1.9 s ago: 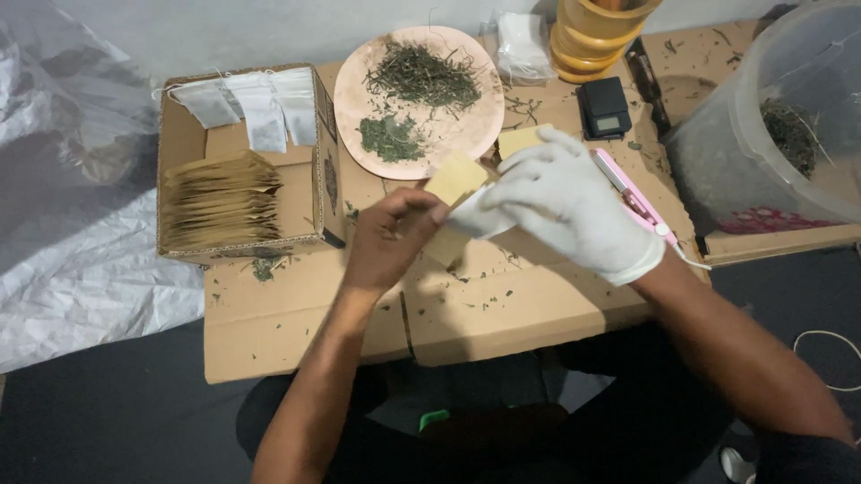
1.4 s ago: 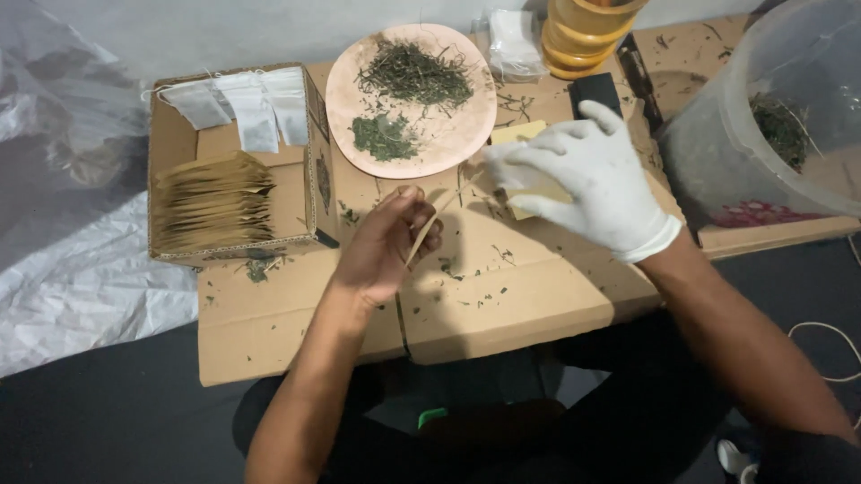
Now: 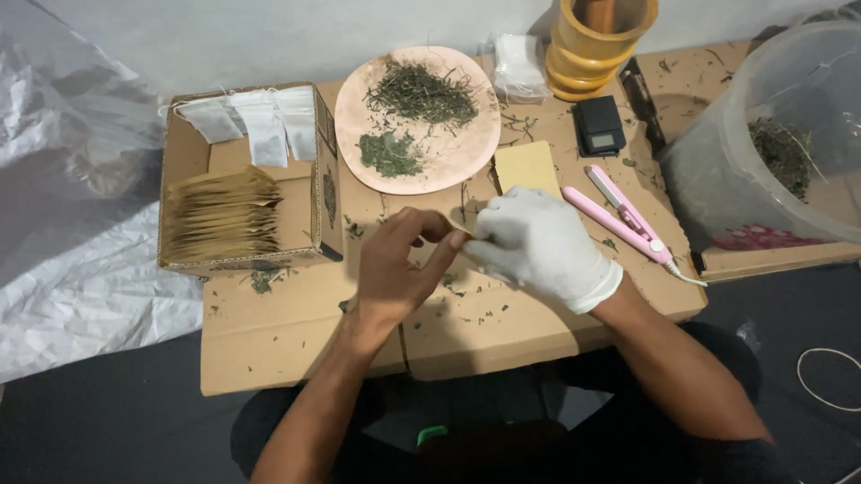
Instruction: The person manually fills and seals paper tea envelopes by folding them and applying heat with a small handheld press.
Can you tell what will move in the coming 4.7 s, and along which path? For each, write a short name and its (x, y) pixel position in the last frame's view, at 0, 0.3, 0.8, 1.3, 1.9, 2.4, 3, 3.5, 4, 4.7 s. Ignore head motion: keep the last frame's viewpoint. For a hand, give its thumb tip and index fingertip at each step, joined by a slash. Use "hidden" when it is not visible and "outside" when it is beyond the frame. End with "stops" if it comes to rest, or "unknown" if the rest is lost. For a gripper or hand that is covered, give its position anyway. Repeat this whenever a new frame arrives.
tan paper envelope: (457, 231) (452, 237) (447, 236) (461, 248) (468, 252) (471, 259) (474, 267) (474, 263) (451, 236) (463, 247)
white tea bag: hidden (494, 282) (487, 278) hidden hidden hidden hidden hidden (523, 187) (502, 217)
left hand: (464, 238)/(448, 234) (447, 235)/(445, 237) (439, 237)/(435, 237) (450, 243)/(445, 240) (486, 284)/(483, 213) (493, 289)/(489, 219) (496, 296)/(495, 223) (488, 292)/(489, 222) (475, 263)/(445, 199) (491, 279)/(457, 203)
right hand: (463, 253)/(484, 245) (455, 258)/(473, 252) (459, 246)/(480, 263) (463, 252)/(473, 244) (489, 251)/(487, 249) (492, 261)/(491, 249) (491, 280)/(495, 271) (494, 264)/(472, 240) (526, 183)/(520, 156) (509, 206)/(497, 190)

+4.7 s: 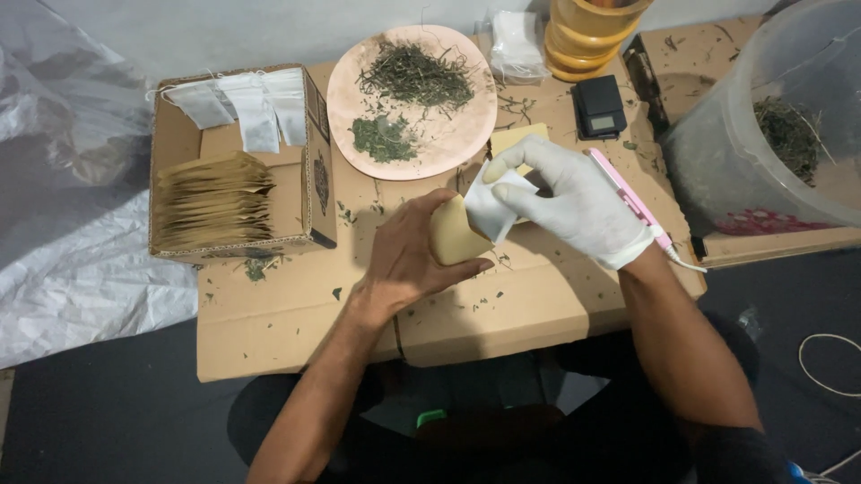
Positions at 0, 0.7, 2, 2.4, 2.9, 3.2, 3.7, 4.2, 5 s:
tan paper envelope: (456, 233) (440, 215) (440, 216) (444, 213) (466, 181) (450, 221) (464, 227) (463, 230) (456, 237)
white tea bag: (495, 202) (467, 195) (453, 198) hidden hidden hidden hidden hidden hidden
left hand: (484, 265)/(451, 188) (471, 249)/(427, 176) (468, 234)/(431, 179) (467, 233)/(441, 187) (441, 230)/(402, 145) (444, 248)/(454, 208) (453, 256)/(459, 198) (440, 251)/(452, 211) (438, 267)/(450, 226)
right hand: (502, 190)/(490, 173) (473, 188)/(455, 173) (460, 208)/(447, 205) (447, 236)/(443, 218) (511, 183)/(498, 180) (502, 221)/(475, 217) (513, 249)/(486, 228) (491, 252)/(473, 234) (477, 260)/(466, 266)

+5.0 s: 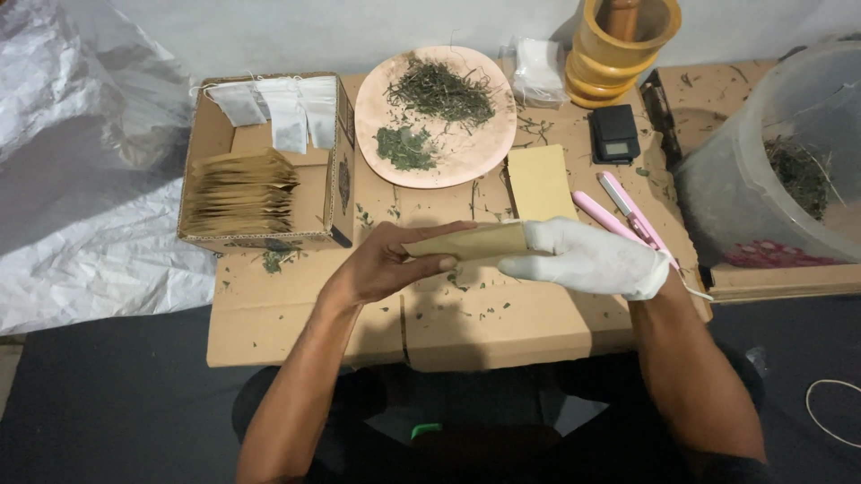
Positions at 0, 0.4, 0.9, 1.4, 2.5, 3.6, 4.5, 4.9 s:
tan paper envelope: (470, 242) (469, 216) (460, 191) (475, 200) (464, 243) (466, 245) (445, 204) (433, 202)
pink handheld heat press: (627, 222) (627, 222) (627, 222) (627, 222) (627, 222) (627, 222) (632, 224) (651, 219)
left hand: (450, 270)/(465, 231) (457, 240)/(462, 203) (449, 221)/(461, 203) (472, 230)/(466, 222) (457, 227)/(438, 246) (461, 227)/(460, 206) (427, 203)/(430, 215) (417, 201)/(418, 213)
right hand: (489, 264)/(477, 270) (494, 223)/(491, 210) (486, 222)/(500, 207) (456, 227)/(449, 208) (468, 231)/(462, 226) (483, 209)/(468, 197) (604, 243)/(641, 221) (642, 238)/(658, 205)

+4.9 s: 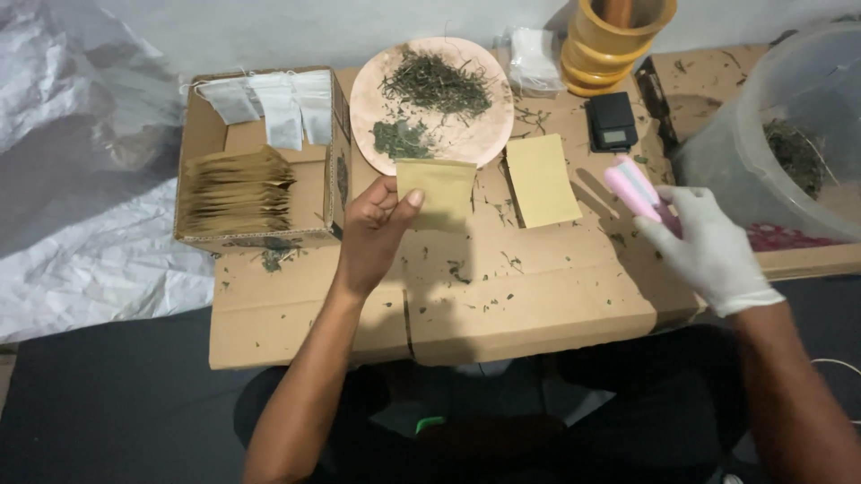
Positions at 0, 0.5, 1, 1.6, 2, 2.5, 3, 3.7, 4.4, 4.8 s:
tan paper envelope: (435, 195) (451, 203) (463, 214) (463, 217) (463, 219) (456, 234) (461, 231) (462, 230) (449, 228) (442, 230)
pink handheld heat press: (652, 206) (531, 199) (496, 193) (493, 192) (492, 194) (476, 215) (474, 216) (475, 212) (474, 218) (469, 218)
left hand: (418, 194)/(419, 206) (432, 204)/(439, 202) (447, 207)/(453, 201) (454, 208)/(458, 208) (457, 208)/(463, 203) (439, 208)/(441, 176) (454, 217)/(451, 197) (451, 217)/(445, 191) (464, 227)/(454, 203) (472, 235)/(445, 200)
right hand: (642, 225)/(657, 192) (522, 230)/(514, 179) (490, 217)/(484, 178) (488, 213)/(478, 178) (488, 215)/(480, 180) (475, 232)/(468, 205) (466, 231)/(465, 206) (474, 228)/(470, 201) (473, 232)/(472, 211) (466, 240)/(469, 213)

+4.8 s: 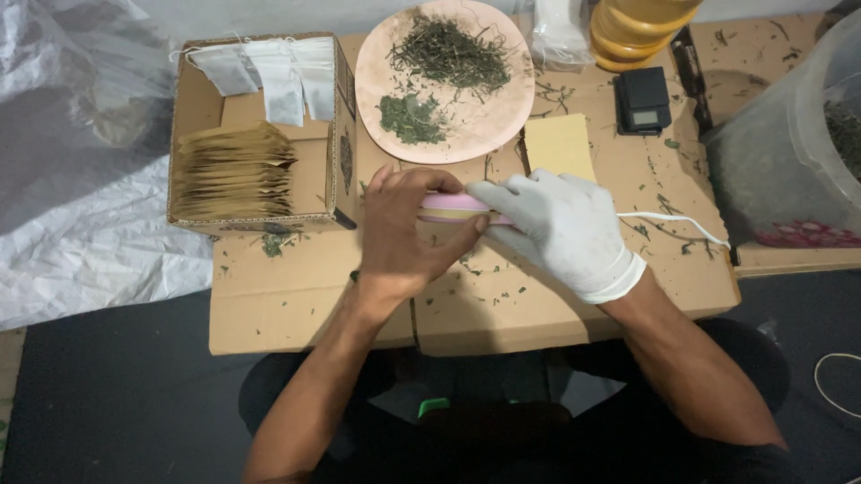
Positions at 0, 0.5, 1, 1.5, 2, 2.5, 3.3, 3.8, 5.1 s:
pink handheld heat press: (486, 210) (488, 206) (494, 202) (491, 206) (486, 210) (483, 215) (482, 227) stops
left hand: (488, 228)/(459, 187) (472, 219)/(453, 183) (449, 206)/(442, 177) (459, 211)/(461, 181) (478, 226)/(465, 191) (472, 217)/(459, 196) (452, 213)/(458, 210) (451, 212)/(459, 210) (441, 202)/(451, 207)
right hand: (479, 230)/(485, 201) (484, 215)/(482, 193) (496, 217)/(493, 192) (489, 219)/(490, 195) (481, 227)/(489, 202) (472, 236)/(484, 213) (479, 243)/(480, 205) (481, 246)/(483, 208) (488, 244)/(490, 208)

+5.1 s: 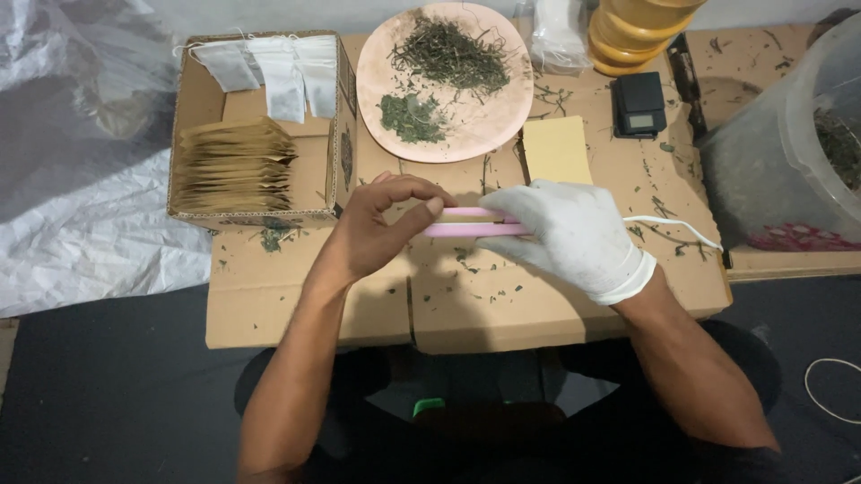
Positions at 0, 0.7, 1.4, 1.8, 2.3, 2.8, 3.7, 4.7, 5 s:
tan paper envelope: (465, 221) (473, 224) (449, 221) (451, 217) (469, 211) (476, 203) (475, 226) (443, 179) (442, 172)
pink handheld heat press: (484, 222) (485, 218) (478, 215) (479, 211) (488, 201) (498, 191) (529, 202) (646, 198) (646, 196)
left hand: (439, 198)/(449, 204) (465, 224)/(455, 202) (480, 225)/(456, 197) (474, 224)/(454, 195) (449, 207)/(449, 178) (429, 201)/(441, 161) (459, 202)/(469, 204) (415, 176)/(420, 190) (401, 173)/(416, 169)
right hand: (485, 241)/(487, 206) (482, 235)/(485, 200) (476, 233)/(476, 200) (474, 230)/(482, 198) (494, 220)/(497, 187) (503, 215)/(508, 187) (518, 233)/(519, 181) (623, 204)/(654, 201) (621, 205)/(653, 175)

